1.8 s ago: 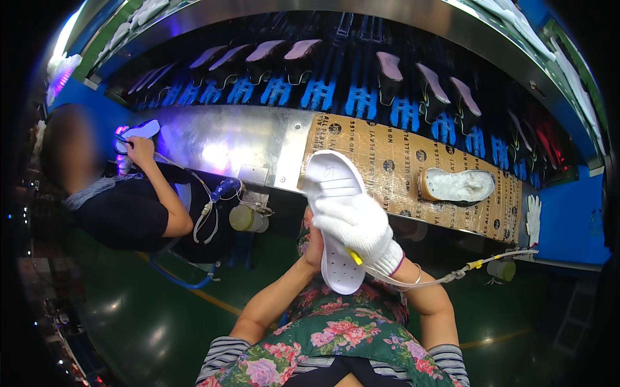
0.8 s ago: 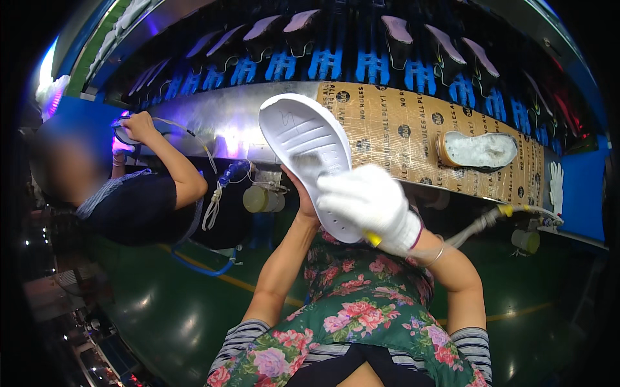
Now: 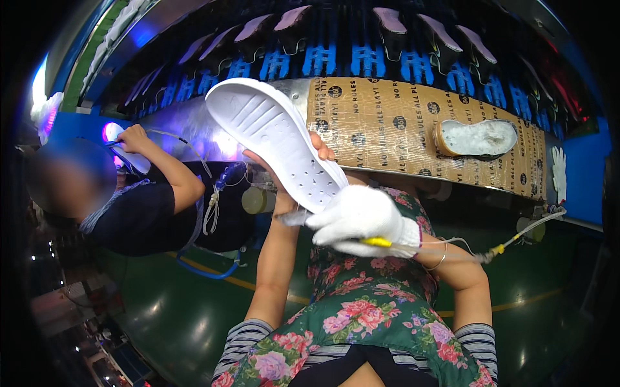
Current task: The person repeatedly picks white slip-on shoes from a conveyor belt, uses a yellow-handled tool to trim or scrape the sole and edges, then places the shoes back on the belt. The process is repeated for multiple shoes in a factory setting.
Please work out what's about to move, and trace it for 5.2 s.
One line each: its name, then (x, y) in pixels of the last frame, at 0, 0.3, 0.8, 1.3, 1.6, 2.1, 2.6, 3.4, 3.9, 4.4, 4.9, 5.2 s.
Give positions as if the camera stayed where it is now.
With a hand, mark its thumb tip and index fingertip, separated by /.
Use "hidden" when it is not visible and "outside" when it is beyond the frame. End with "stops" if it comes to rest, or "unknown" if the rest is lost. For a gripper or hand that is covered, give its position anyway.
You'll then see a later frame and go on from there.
yellow-handled brush tool: (339, 232) (336, 237) (344, 219) (363, 182) (379, 163) (353, 167) (341, 190) (350, 177) (349, 206) (351, 225) (353, 234) (348, 229)
white shoe sole: (279, 143) (281, 135) (331, 128) (325, 118) (298, 141) (336, 172) (340, 172) (308, 142) (304, 123) (333, 115) (371, 119) (368, 113)
left hand: (238, 156)/(304, 127) (233, 138)/(304, 109) (278, 119)/(348, 129) (289, 97)/(336, 92) (276, 140)/(295, 119) (295, 188)/(342, 167) (313, 188)/(345, 164) (277, 166)/(325, 131) (267, 152)/(333, 121) (263, 129)/(353, 119) (292, 118)/(367, 111) (287, 117)/(372, 107)
right hand: (332, 238)/(321, 237) (331, 247)/(319, 245) (336, 224)/(324, 221) (354, 187)/(350, 180) (371, 164)/(370, 153) (348, 178)/(346, 166) (339, 194)/(321, 179) (343, 190)/(336, 182) (343, 217)/(335, 215) (346, 229)/(333, 225) (348, 240)/(337, 234) (348, 238)/(333, 230)

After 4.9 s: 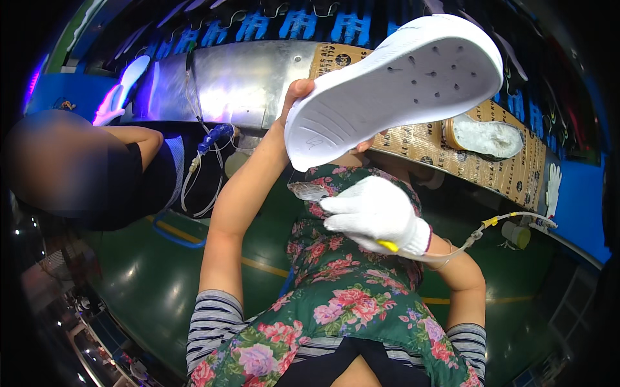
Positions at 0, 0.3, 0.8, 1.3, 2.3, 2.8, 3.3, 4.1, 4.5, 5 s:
yellow-handled brush tool: (349, 218) (345, 212) (353, 196) (394, 152) (394, 145) (399, 144) (402, 142) (371, 146) (372, 158) (338, 193)
white shoe sole: (387, 95) (388, 88) (355, 74) (335, 97) hidden hidden hidden hidden hidden hidden
white shoe sole: hidden hidden hidden hidden hidden hidden (288, 162) (342, 168) (338, 170) (318, 157)
left hand: (297, 79)/(382, 86) (293, 76)/(390, 82) (290, 77)/(370, 77) (284, 106)/(339, 88) unknown
right hand: (341, 223)/(332, 217) (343, 221)/(328, 212) (342, 203)/(337, 198) (381, 153)/(378, 147) (386, 148)/(385, 139) (391, 146)/(391, 137) (396, 154)/(402, 142) (363, 152)/(353, 132) (355, 170)/(346, 156) (333, 202)/(318, 190)

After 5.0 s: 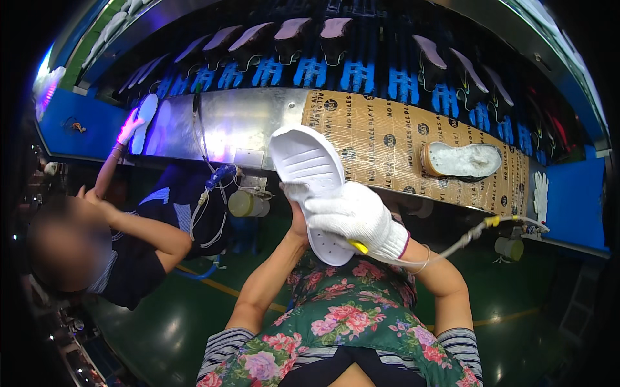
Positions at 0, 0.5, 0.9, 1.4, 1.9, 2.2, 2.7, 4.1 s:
yellow-handled brush tool: (329, 223) (346, 221) (332, 218) (329, 244) (334, 231) (332, 240) (343, 216) (364, 190)
white shoe sole: (313, 193) (292, 177) (277, 162) (277, 153) (313, 146) (336, 152) (345, 148) (323, 192)
left hand: (274, 183)/(326, 170) (243, 179)/(313, 158) (239, 173)/(305, 148) (230, 156)/(288, 119) (255, 134)/(339, 142) (298, 129)/(354, 157) (332, 120)/(361, 140) (296, 205)/(343, 188)
right hand: (326, 230)/(313, 220) (330, 227)/(322, 218) (325, 228)/(317, 221) (324, 258)/(315, 255) (327, 240)/(318, 236) (327, 251)/(321, 245) (335, 224)/(330, 218) (358, 197)/(357, 185)

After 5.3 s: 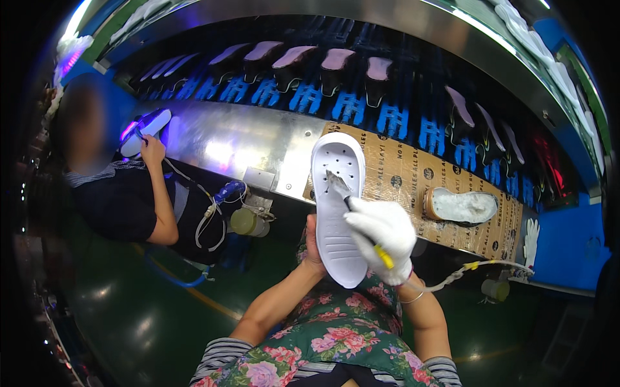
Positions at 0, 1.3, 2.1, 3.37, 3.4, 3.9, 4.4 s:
yellow-handled brush tool: (360, 219) (349, 238) (333, 274) (391, 201) (379, 214) (353, 243) (411, 243)
white shoe sole: (339, 210) (331, 170) (372, 183) (349, 202) (348, 200) (339, 179) (340, 61)
left hand: (302, 215)/(343, 204) (282, 180)/(348, 171) (311, 170)/(374, 183) (318, 190)/(361, 194) (313, 189)/(356, 190) (297, 177)/(353, 181) (212, 71)/(367, 54)
right hand: (353, 228)/(349, 216) (341, 245)/(337, 236) (332, 278)/(319, 273) (383, 199)/(378, 192) (373, 208)/(366, 202) (342, 248)/(342, 244) (407, 249)/(408, 237)

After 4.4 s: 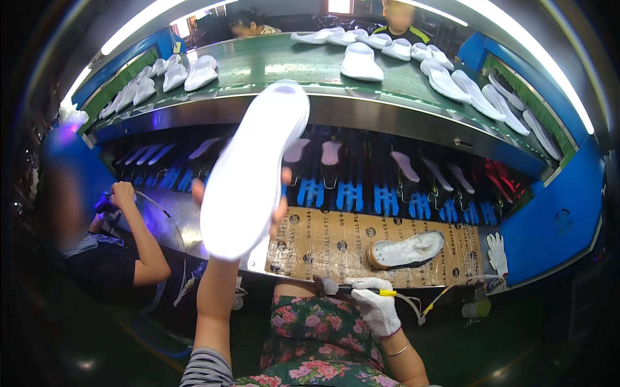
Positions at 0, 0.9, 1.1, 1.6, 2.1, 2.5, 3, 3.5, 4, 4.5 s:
yellow-handled brush tool: (356, 289) (343, 286) (341, 284) (353, 271) (317, 290) (306, 284) (315, 275) (293, 297) (311, 291) (289, 314)
white shoe sole: (254, 169) (304, 55) (305, 60) (305, 60) (305, 60) (305, 60) (305, 60) hidden hidden hidden
white shoe sole: (201, 74) (201, 74) (201, 74) (181, 163) (304, 317) (296, 295) (302, 291) (296, 289) (275, 276) (258, 260)
left hand: (185, 178)/(276, 157) (313, 63)/(273, 38) (246, 59)/(213, 43) (138, 200)/(129, 200) (293, 292)/(318, 295) (270, 288)/(309, 286) (270, 286)/(311, 274) (268, 283)/(306, 276) (240, 272)/(284, 255) (225, 262)/(281, 254)
right hand: (354, 294)/(353, 285) (337, 288)/(335, 281) (336, 286)/(335, 279) (348, 273)/(350, 264) (310, 298)/(308, 288) (301, 297)/(301, 285) (307, 275)/(297, 266) (291, 298)/(278, 289) (297, 297)/(290, 285) (285, 320)/(275, 313)

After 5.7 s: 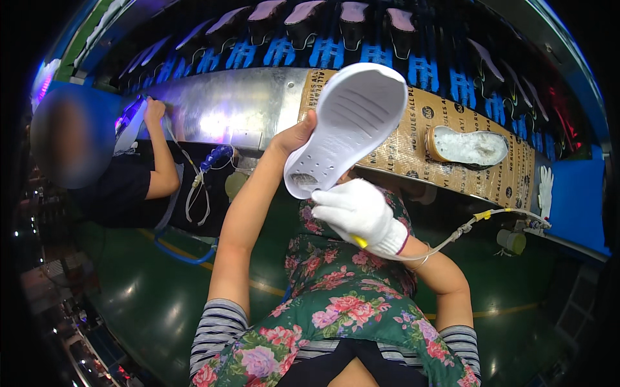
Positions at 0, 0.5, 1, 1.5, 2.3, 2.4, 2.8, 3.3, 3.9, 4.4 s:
yellow-handled brush tool: (333, 213) (368, 173) (362, 168) (375, 162) (352, 177) (336, 201) (342, 209) (337, 220) (355, 211) (340, 226)
white shoe sole: (347, 128) (328, 97) (319, 182) (345, 170) (319, 144) (316, 137) (303, 123) (325, 106) (381, 127) (366, 103)
left hand: (299, 107)/(355, 128) (290, 80)/(350, 91) (289, 171)/(333, 169) (307, 183)/(353, 161) (277, 159)/(319, 131) (281, 153)/(337, 132) (269, 142)/(331, 120) (267, 124)/(347, 108) (301, 121)/(380, 129) (287, 103)/(373, 113)
right hand: (328, 218)/(316, 212) (361, 177)/(357, 165) (357, 169)/(355, 157) (365, 164)/(358, 146) (338, 182)/(335, 169) (324, 206)/(319, 196) (334, 222)/(327, 215) (328, 230)/(316, 225) (345, 222)/(338, 212) (333, 232)/(322, 227)

